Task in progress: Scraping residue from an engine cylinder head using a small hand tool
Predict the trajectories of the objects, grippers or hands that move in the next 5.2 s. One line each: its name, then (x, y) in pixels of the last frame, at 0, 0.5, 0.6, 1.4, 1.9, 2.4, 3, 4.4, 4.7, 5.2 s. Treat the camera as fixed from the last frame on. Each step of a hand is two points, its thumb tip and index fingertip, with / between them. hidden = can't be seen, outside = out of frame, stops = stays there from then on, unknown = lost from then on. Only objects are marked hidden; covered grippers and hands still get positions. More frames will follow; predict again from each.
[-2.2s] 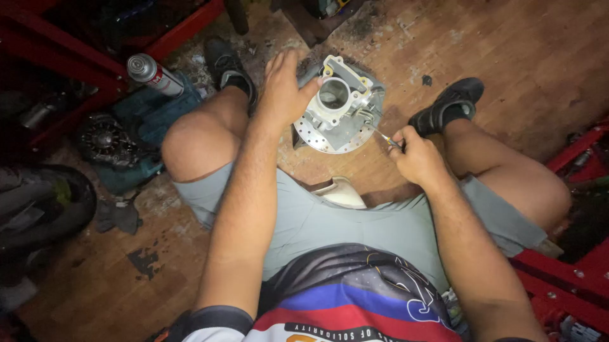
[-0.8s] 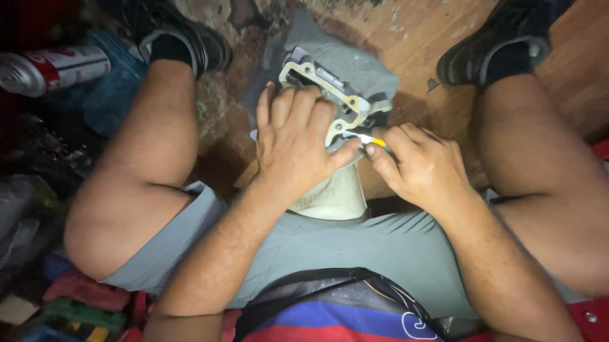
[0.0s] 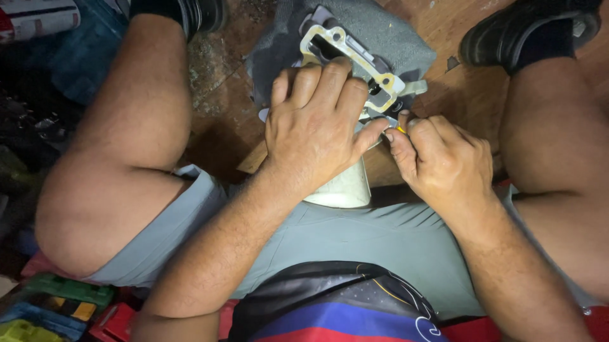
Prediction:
left hand: (391, 116)/(354, 89) (382, 121)/(353, 90) (381, 124)/(354, 92) (385, 122)/(353, 95) (381, 121)/(352, 96) (380, 120)/(355, 95) (376, 119)/(357, 93) (395, 117)/(354, 91) (390, 118)/(354, 89) (400, 119)/(351, 88)
right hand: (393, 126)/(414, 130) (393, 131)/(411, 128) (394, 131)/(413, 133) (393, 130)/(413, 132) (391, 129)/(415, 141) (391, 127)/(414, 136) (389, 126)/(412, 141) (395, 125)/(419, 144) (398, 125)/(421, 144) (399, 126)/(423, 147)

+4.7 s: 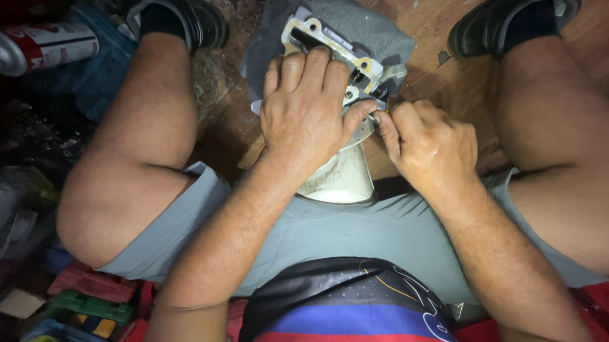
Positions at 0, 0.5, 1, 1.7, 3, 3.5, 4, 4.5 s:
yellow-handled utility knife: (387, 112) (389, 112) (388, 111) (387, 107) (389, 102) stops
left hand: (375, 99)/(338, 74) (382, 97)/(335, 73) (381, 99)/(336, 72) (386, 96)/(333, 76) (384, 90)/(335, 74) (385, 84)/(335, 69) (379, 96)/(335, 78) (373, 99)/(331, 78)
right hand: (385, 108)/(408, 123) (387, 108)/(411, 126) (387, 109)/(410, 124) (387, 105)/(409, 121) (388, 101)/(411, 118) (390, 96)/(412, 111) (389, 103)/(412, 117) (384, 109)/(410, 119)

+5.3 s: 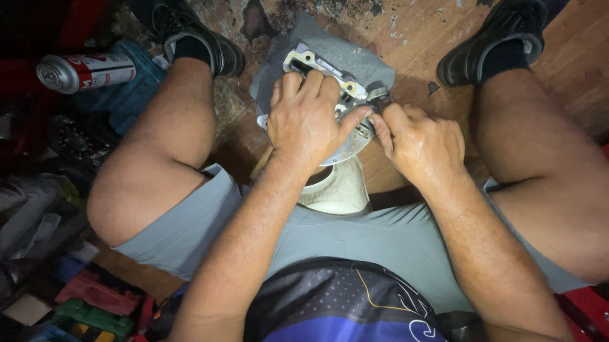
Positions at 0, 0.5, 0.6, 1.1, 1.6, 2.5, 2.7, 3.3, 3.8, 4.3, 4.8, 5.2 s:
yellow-handled utility knife: (380, 112) (379, 112) (378, 112) (376, 108) (375, 110) (376, 107) (378, 108) (421, 90) (388, 124) stops
left hand: (367, 113)/(330, 97) (365, 115)/(331, 97) (366, 114)/(331, 99) (365, 110)/(332, 98) (365, 110)/(331, 97) (366, 104)/(333, 94) (368, 106)/(333, 96) (364, 116)/(330, 98) (364, 125)/(335, 98) (377, 103)/(338, 84) (377, 102)/(341, 84) (378, 107)/(340, 85)
right hand: (373, 118)/(395, 130) (374, 120)/(397, 131) (373, 120)/(396, 129) (370, 116)/(393, 126) (369, 119)/(393, 127) (371, 115)/(395, 125) (372, 117)/(396, 126) (410, 93)/(429, 88) (384, 130)/(397, 124) (383, 125)/(393, 130) stops

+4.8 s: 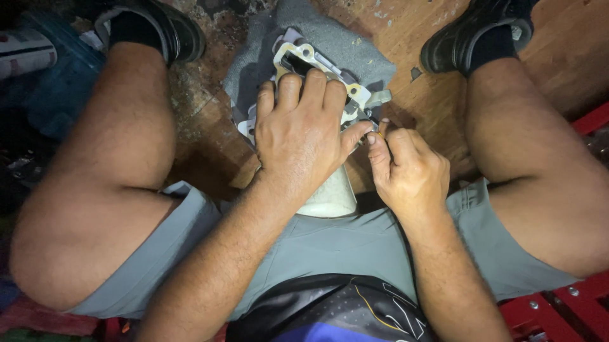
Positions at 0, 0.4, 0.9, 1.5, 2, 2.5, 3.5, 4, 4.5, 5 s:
yellow-handled utility knife: (379, 136) (379, 137) (379, 136) (379, 135) (381, 135) (375, 141) (372, 143) (371, 140) (372, 137) (361, 145)
left hand: (374, 118)/(331, 94) (375, 123)/(330, 96) (369, 123)/(331, 95) (369, 123)/(329, 94) (373, 122)/(330, 96) (365, 129)/(335, 100) (357, 132)/(338, 98) (356, 129)/(337, 97) (356, 127)/(338, 97) (342, 135)/(337, 97)
right hand: (376, 136)/(390, 146) (376, 138)/(391, 147) (375, 137)/(392, 146) (377, 136)/(391, 140) (378, 137)/(393, 148) (373, 142)/(385, 142) (369, 143)/(384, 143) (369, 142)/(383, 141) (369, 138)/(383, 139) (358, 142)/(376, 153)

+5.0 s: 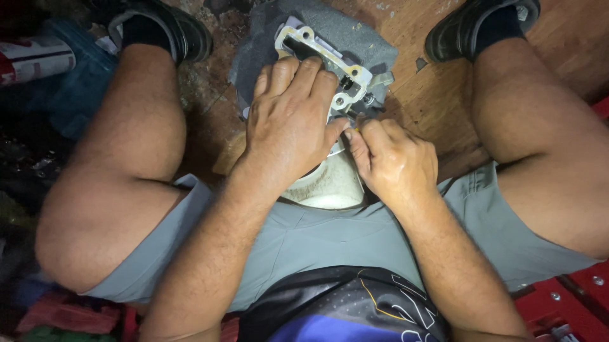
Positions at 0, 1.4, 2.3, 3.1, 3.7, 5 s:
aluminium engine cylinder head: (315, 73) (312, 74) (316, 108) (303, 81) (317, 111) (312, 86)
yellow-handled utility knife: (358, 130) (357, 127) (464, 129) (477, 133) (408, 142) (398, 131)
left hand: (339, 121)/(330, 83) (339, 118)/(326, 84) (323, 178)/(317, 162) (310, 118)/(282, 69) (274, 133)/(322, 83) (356, 126)/(330, 58)
right hand: (354, 127)/(373, 138) (356, 126)/(372, 130) (457, 147)/(474, 117) (481, 151)/(505, 146) (411, 153)/(419, 141) (369, 127)/(389, 134)

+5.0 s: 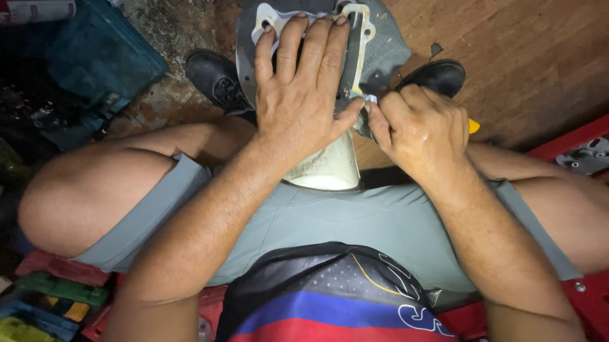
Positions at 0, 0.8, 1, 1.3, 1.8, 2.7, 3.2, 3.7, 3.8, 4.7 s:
left hand: (361, 100)/(340, 20) (360, 91)/(340, 17) (359, 98)/(338, 14) (359, 94)/(338, 11) (361, 97)/(339, 12) (361, 95)/(339, 13) (362, 92)/(342, 13) (359, 94)/(339, 11) (361, 93)/(341, 11) (360, 92)/(339, 6)

